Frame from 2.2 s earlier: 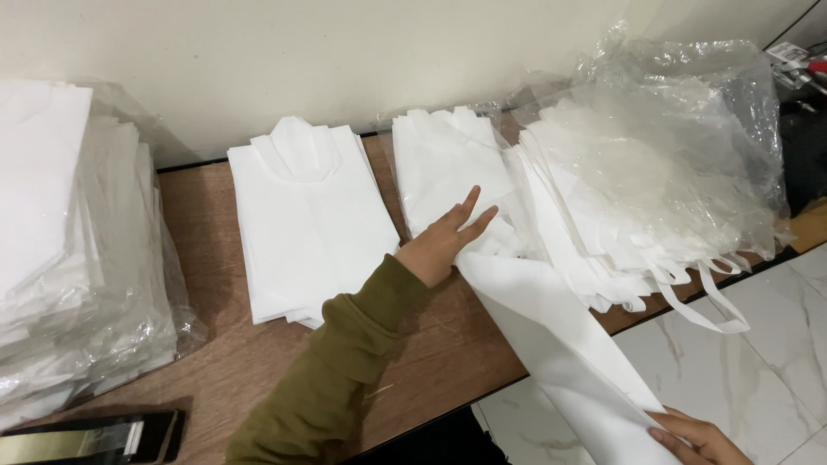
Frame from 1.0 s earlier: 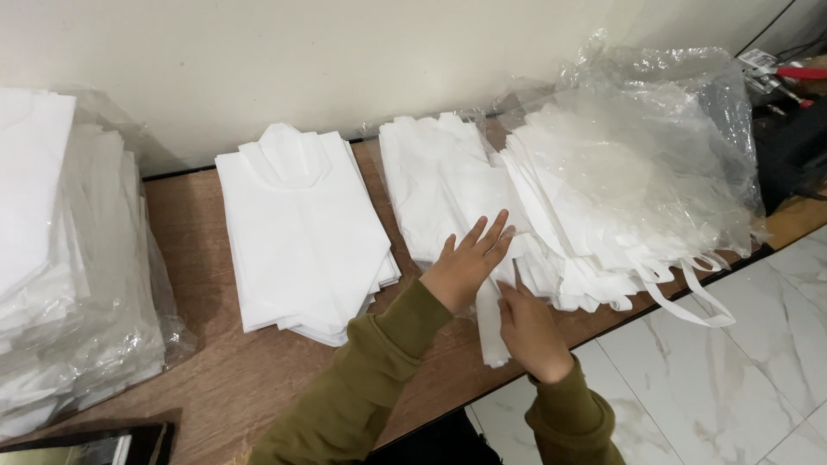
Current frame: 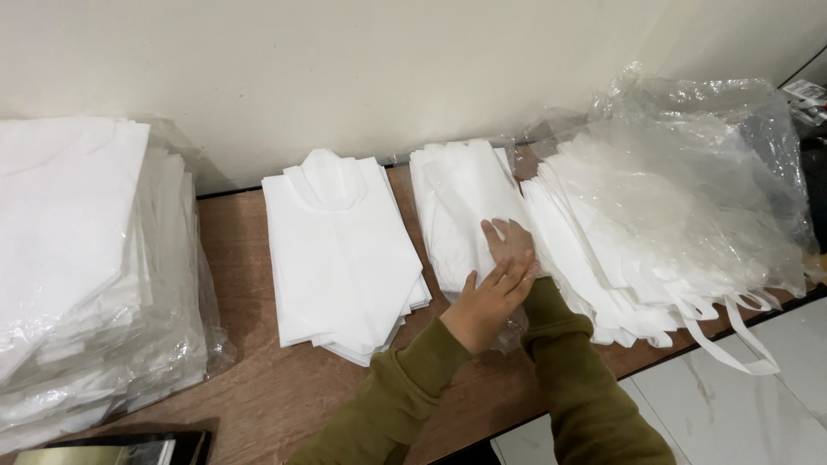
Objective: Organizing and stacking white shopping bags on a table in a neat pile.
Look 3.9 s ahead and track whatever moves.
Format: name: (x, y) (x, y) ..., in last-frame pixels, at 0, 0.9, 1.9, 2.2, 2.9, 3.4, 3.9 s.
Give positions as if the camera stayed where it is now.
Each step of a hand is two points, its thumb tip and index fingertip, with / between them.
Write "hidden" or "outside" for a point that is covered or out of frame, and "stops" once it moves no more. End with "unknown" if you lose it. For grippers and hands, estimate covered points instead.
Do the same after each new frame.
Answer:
left hand: (488, 323)/(535, 274) (488, 324)/(534, 274) (497, 319)/(530, 288) (452, 336)/(460, 334) (304, 302)/(269, 302) (299, 318)/(273, 293) (312, 325)/(290, 280)
right hand: (483, 226)/(493, 223) (474, 290)/(474, 257) (457, 287)/(461, 254) (462, 364)/(463, 334) (367, 283)/(406, 258) (376, 278)/(405, 247) (377, 284)/(378, 253)

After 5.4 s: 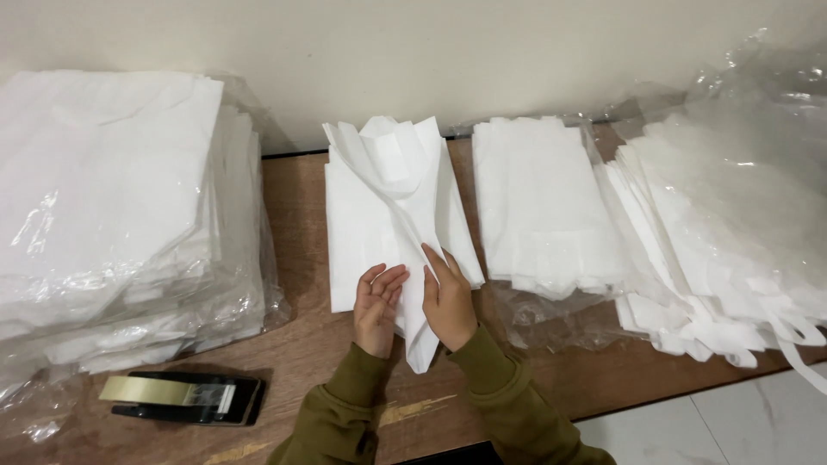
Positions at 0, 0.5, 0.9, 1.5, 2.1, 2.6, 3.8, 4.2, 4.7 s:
white shopping bag: (411, 239) (579, 356) (644, 452) (656, 386) (654, 364) (595, 298) (544, 204) stops
left hand: (393, 315)/(386, 267) (514, 308)/(515, 281) (535, 300)/(594, 271) (535, 296)/(599, 258) (529, 296)/(606, 256) (540, 303)/(611, 262) (539, 323)/(596, 272) (541, 323)/(600, 281) (537, 329)/(597, 279)
right hand: (430, 269)/(424, 245) (680, 462)/(660, 426) outside outside/(699, 437) (685, 453)/(678, 413) (609, 353)/(603, 318) (543, 219)/(575, 196) (598, 215)/(609, 208) (538, 242)/(565, 231)

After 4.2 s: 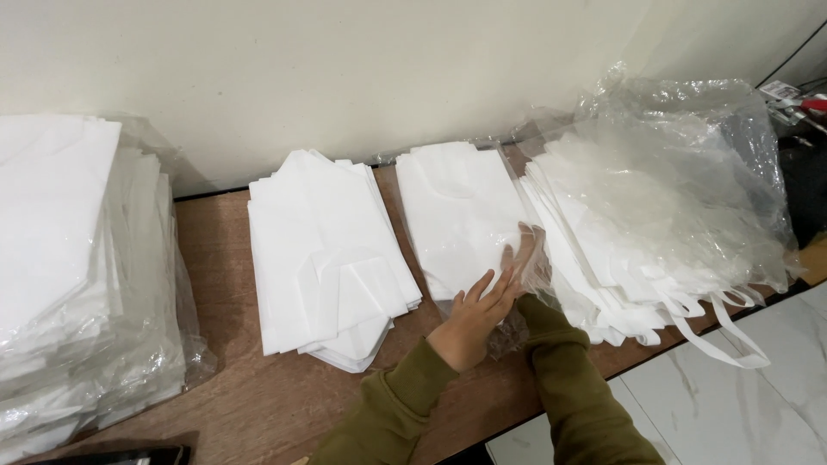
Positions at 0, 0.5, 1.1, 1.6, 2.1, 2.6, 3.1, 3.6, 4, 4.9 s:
white shopping bag: (326, 254) (326, 254) (326, 254) (326, 254) (326, 254) (324, 255) (325, 260) (328, 262) (338, 252) (572, 450)
left hand: (472, 333)/(517, 285) (469, 339)/(514, 283) (465, 344)/(516, 290) (471, 346)/(526, 289) (349, 298)/(354, 278) (294, 320)/(262, 315) (277, 334)/(265, 297) (349, 355)/(340, 297) (355, 360)/(355, 306) (481, 309)/(525, 294)
right hand: (511, 225)/(520, 219) (463, 256)/(486, 243) (469, 249)/(482, 235) (464, 316)/(464, 289) (415, 398)/(401, 397) (385, 296)/(396, 281) (375, 292)/(397, 278) (329, 303)/(358, 271) (350, 310)/(341, 294) outside

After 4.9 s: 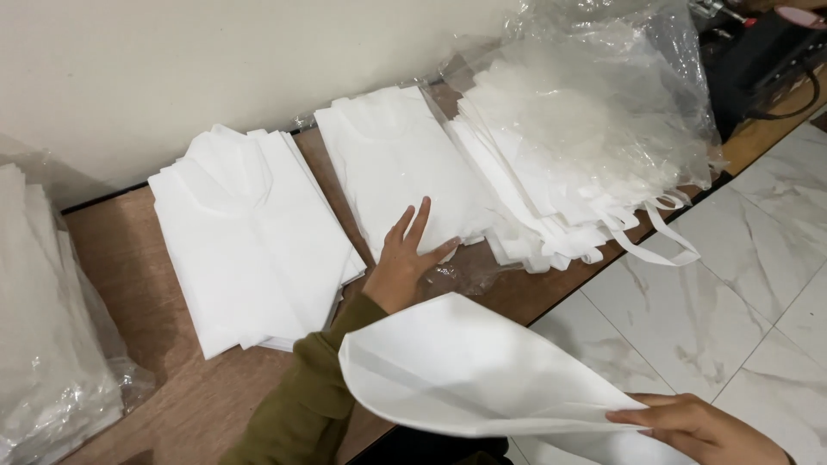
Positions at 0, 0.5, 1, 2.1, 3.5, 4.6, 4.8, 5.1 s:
white shopping bag: (523, 381) (548, 324) (491, 276) (390, 177) (406, 180) (399, 184) stops
left hand: (423, 264)/(461, 240) (389, 250)/(460, 223) (407, 264)/(479, 219) (433, 282)/(470, 227) (419, 303)/(462, 236) (422, 321)/(468, 257) (428, 319)/(436, 310) (245, 285)/(224, 272)
right hand: (643, 432)/(600, 418) (642, 389)/(614, 364) (536, 350)/(514, 311) (409, 202)/(411, 177) (382, 239)/(391, 207) (398, 246)/(406, 212) (430, 287)/(426, 254) (329, 360)/(322, 348)

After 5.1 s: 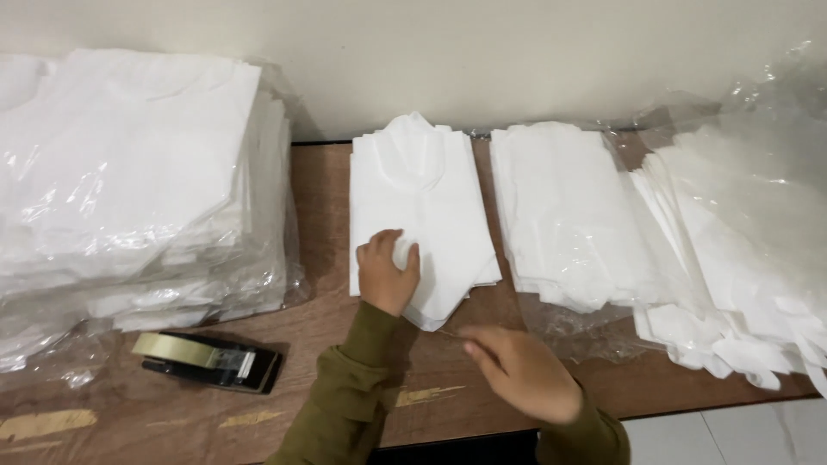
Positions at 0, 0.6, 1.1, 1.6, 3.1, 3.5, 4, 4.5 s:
white shopping bag: (420, 222) (418, 226) (420, 236) (429, 232) outside (678, 461) (666, 385) (617, 291)
left hand: (417, 249)/(403, 233) (386, 270)/(343, 250) (389, 279)/(367, 248) (408, 288)/(406, 244) (583, 311)/(608, 280) (556, 291)/(639, 277) (557, 303)/(649, 274) (569, 323)/(644, 280)
right hand: (469, 343)/(460, 330) (440, 262)/(487, 247) (449, 250)/(477, 227) (433, 258)/(443, 237) outside outside outside/(702, 440) (645, 366)/(636, 335)

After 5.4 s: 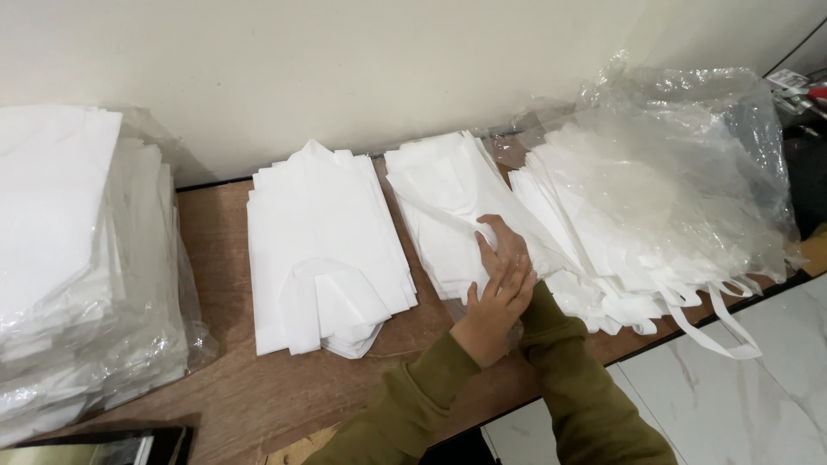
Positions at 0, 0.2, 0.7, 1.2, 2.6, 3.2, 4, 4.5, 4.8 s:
left hand: (503, 322)/(538, 276) (502, 325)/(536, 276) (487, 332)/(526, 277) (489, 339)/(526, 279) (461, 307)/(495, 256) (474, 322)/(508, 287) (282, 317)/(253, 315) (261, 323)/(248, 316) (258, 321)/(244, 315)
right hand: (470, 228)/(482, 226) (470, 226)/(477, 216) (515, 227)/(515, 214) (444, 250)/(459, 226) (448, 285)/(437, 252) (505, 245)/(481, 225) (377, 290)/(383, 282) (369, 290)/(396, 273) (368, 290)/(391, 272)

